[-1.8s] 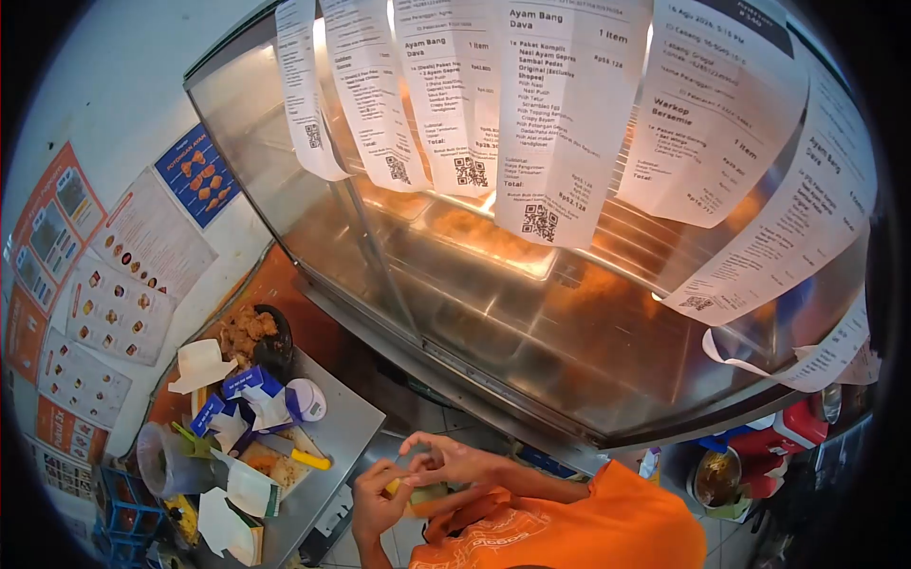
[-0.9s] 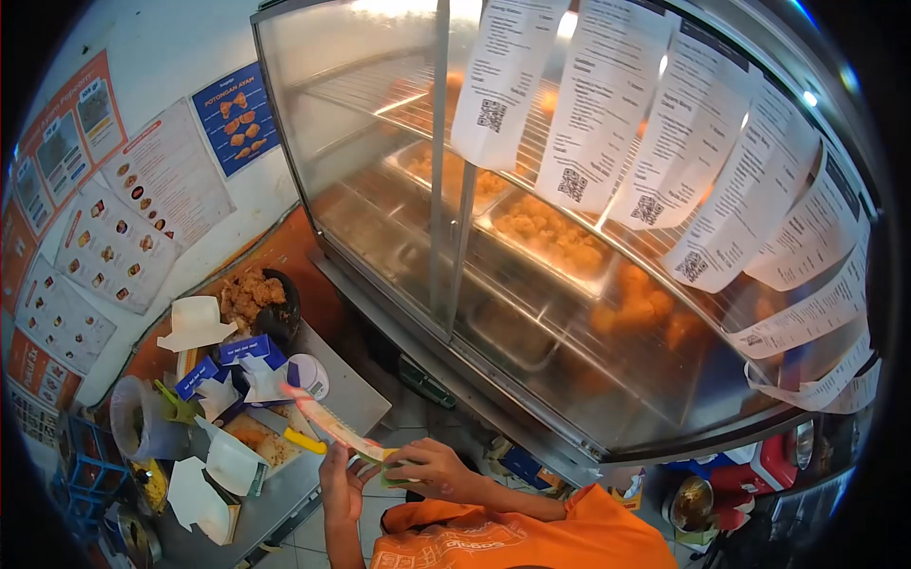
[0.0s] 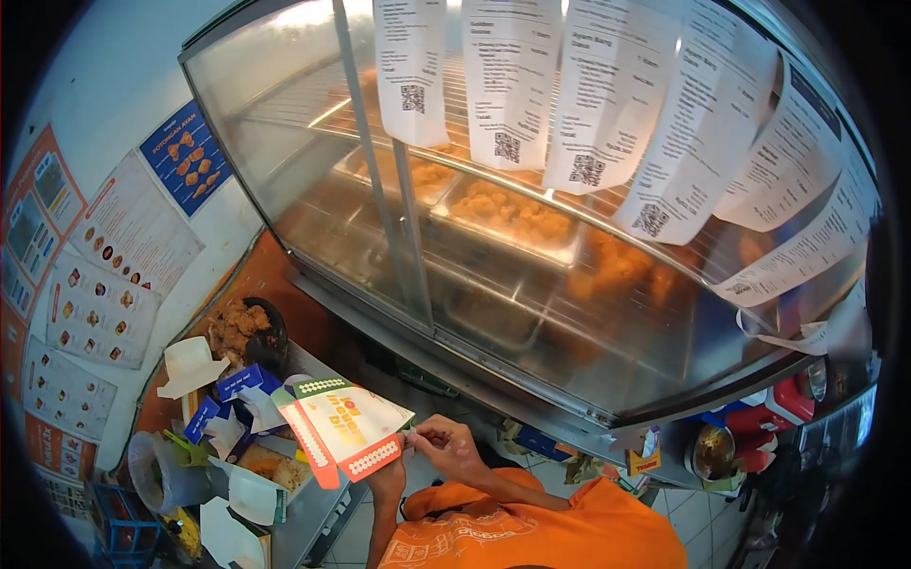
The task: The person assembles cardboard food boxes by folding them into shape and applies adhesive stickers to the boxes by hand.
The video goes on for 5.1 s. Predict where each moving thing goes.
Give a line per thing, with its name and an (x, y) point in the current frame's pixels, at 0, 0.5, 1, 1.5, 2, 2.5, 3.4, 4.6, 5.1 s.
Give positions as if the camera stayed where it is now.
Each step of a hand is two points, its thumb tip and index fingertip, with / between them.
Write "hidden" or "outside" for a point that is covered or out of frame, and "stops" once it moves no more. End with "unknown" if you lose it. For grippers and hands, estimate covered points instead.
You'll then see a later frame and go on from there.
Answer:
printed cardboard food box: (342, 427) (361, 428) (368, 440) (396, 422) (493, 425) (463, 454) (319, 546) (624, 487) (616, 507)
left hand: (405, 440)/(395, 433) (412, 437)/(411, 431) (424, 454)/(414, 439) (440, 437)/(432, 422) (477, 436)/(484, 418) (468, 430)/(463, 425) (350, 540)/(345, 535) (601, 515)/(598, 516) (594, 498)/(592, 504)
right hand: (411, 438)/(410, 435) (431, 433)/(432, 427) (431, 443)/(432, 437) (443, 454)/(452, 427) (496, 441)/(499, 432) (491, 444)/(498, 441) (365, 528)/(363, 526) (599, 521)/(616, 526) (636, 500)/(638, 486)

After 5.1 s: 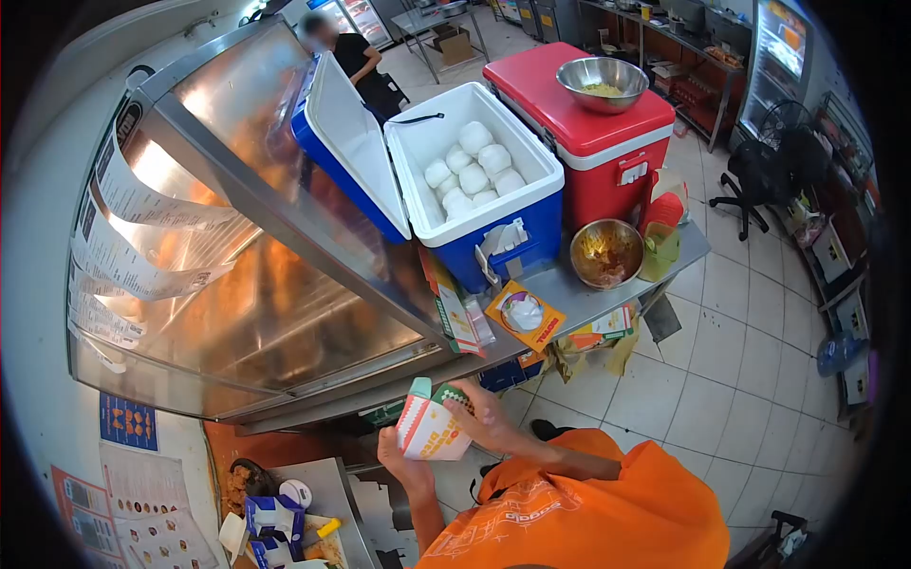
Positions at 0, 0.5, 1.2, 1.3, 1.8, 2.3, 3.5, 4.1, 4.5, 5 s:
printed cardboard food box: (434, 422) (469, 423) (435, 418) (428, 420) (427, 453) (453, 479) (420, 497) (420, 499) (357, 461) (308, 513)
left hand: (391, 431)/(400, 436) (419, 415)/(423, 432) (433, 434)/(441, 446) (430, 438)/(440, 448) (395, 442)/(382, 429) (462, 450)/(461, 460) (441, 442)/(450, 446) (398, 440)/(406, 446) (401, 474)/(368, 455) (330, 529)/(331, 524)
right hand: (448, 404)/(448, 387) (445, 432)/(440, 422) (452, 438)/(449, 433) (451, 439)/(447, 428) (488, 418)/(484, 413) (467, 446)/(461, 442) (456, 449)/(449, 443) (448, 459)/(445, 441) (381, 483)/(373, 478) (429, 351)/(453, 330)

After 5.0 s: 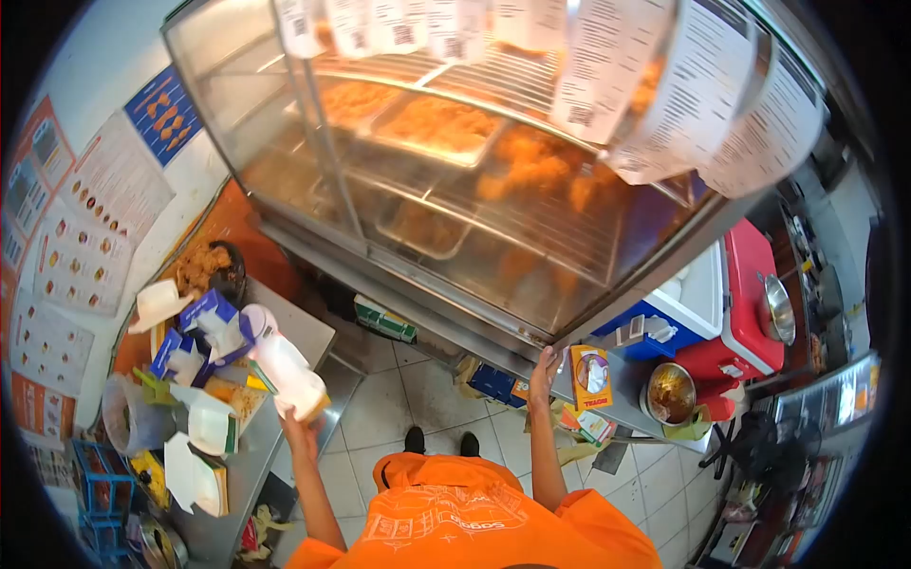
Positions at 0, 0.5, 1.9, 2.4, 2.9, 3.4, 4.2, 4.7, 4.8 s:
printed cardboard food box: (289, 377) (142, 332) (178, 386) stops
printed cardboard food box: hidden (585, 372) (481, 402) (515, 421) (492, 425) (476, 431) (466, 436) (460, 441) (459, 442)
left hand: (289, 405)/(288, 396) (131, 343)/(137, 362) (446, 364)/(437, 370) (464, 373)/(458, 393) (470, 376)/(457, 402) (467, 387)/(451, 410) (452, 401)/(465, 431) (457, 410)/(460, 428) (458, 412)/(461, 433)
right hand: (546, 348)/(565, 347) (616, 375)/(629, 373) (471, 392)/(480, 373) (485, 392)/(492, 387) (487, 408)/(492, 399) (478, 414)/(482, 404) (476, 456)/(476, 446) (475, 449)/(473, 435) (474, 448)/(470, 435)

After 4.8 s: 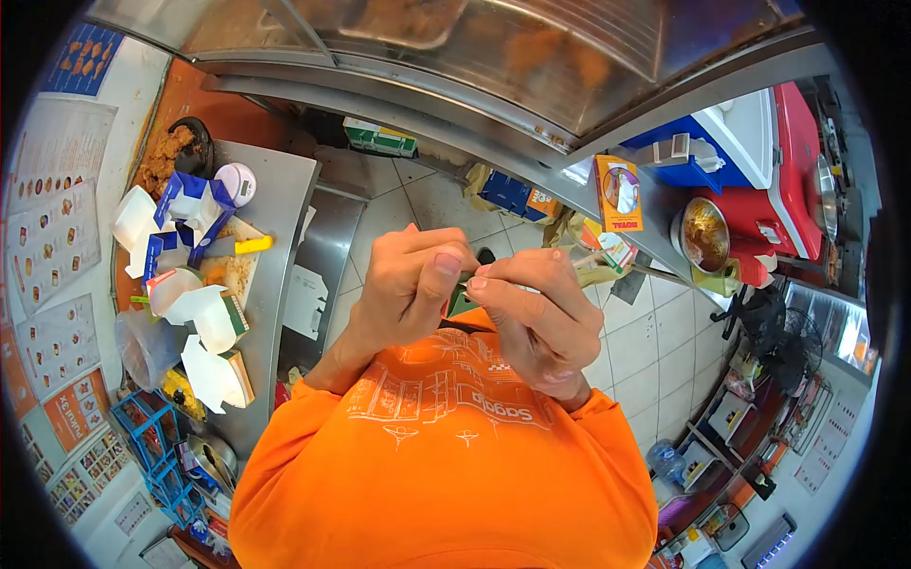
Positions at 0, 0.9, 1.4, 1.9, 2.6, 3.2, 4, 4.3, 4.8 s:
printed cardboard food box: (463, 296) (484, 302) (416, 160) (378, 171) (262, 250) (247, 316) (256, 282) (267, 273) (297, 270)
left hand: (457, 248)/(466, 277) (411, 249)/(420, 252) (395, 225)/(405, 187) (425, 238)/(412, 220) (287, 312)/(298, 288) (285, 337)/(286, 325) (314, 283)/(304, 268) (337, 276)/(327, 257) (377, 276)/(354, 248)
right hand: (487, 302)/(479, 285) (515, 234)/(534, 185) (456, 279)/(478, 238) (466, 252)/(470, 242) (340, 294)/(339, 292) (305, 317)/(290, 301) (367, 257)/(371, 237) (368, 281)/(363, 268) (385, 270)/(384, 263)

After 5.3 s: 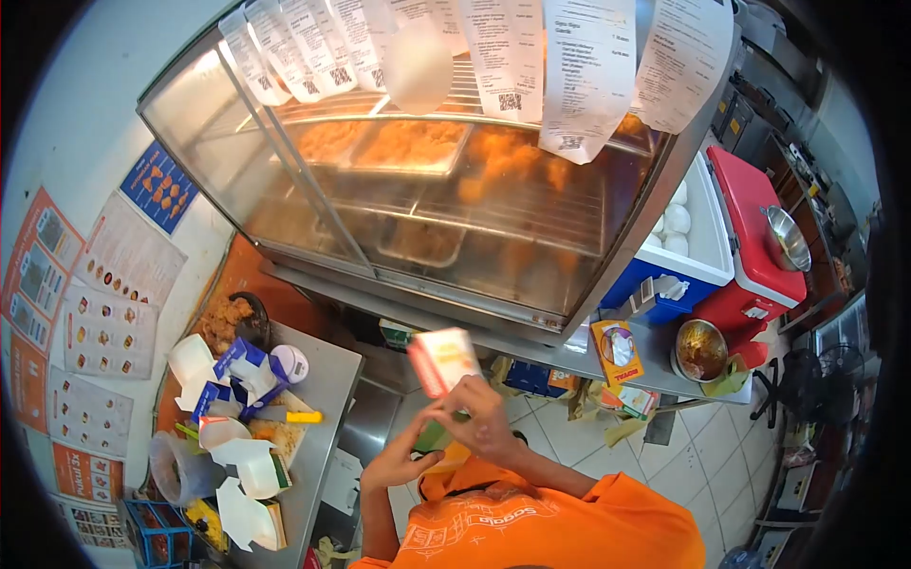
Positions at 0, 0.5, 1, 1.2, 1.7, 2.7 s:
printed cardboard food box: (446, 373) (446, 403) (446, 395) (447, 401) (442, 430) (413, 405)
left hand: (444, 452)/(439, 409) (419, 407)/(415, 416) (414, 406)/(432, 421) (415, 403)/(426, 420) (417, 396)/(416, 406) (392, 389)/(414, 383)
right hand: (433, 408)/(460, 408) (443, 404)/(441, 391) (439, 420)/(432, 414) (441, 422)/(435, 414) (444, 410)/(440, 386) (427, 409)/(431, 391)

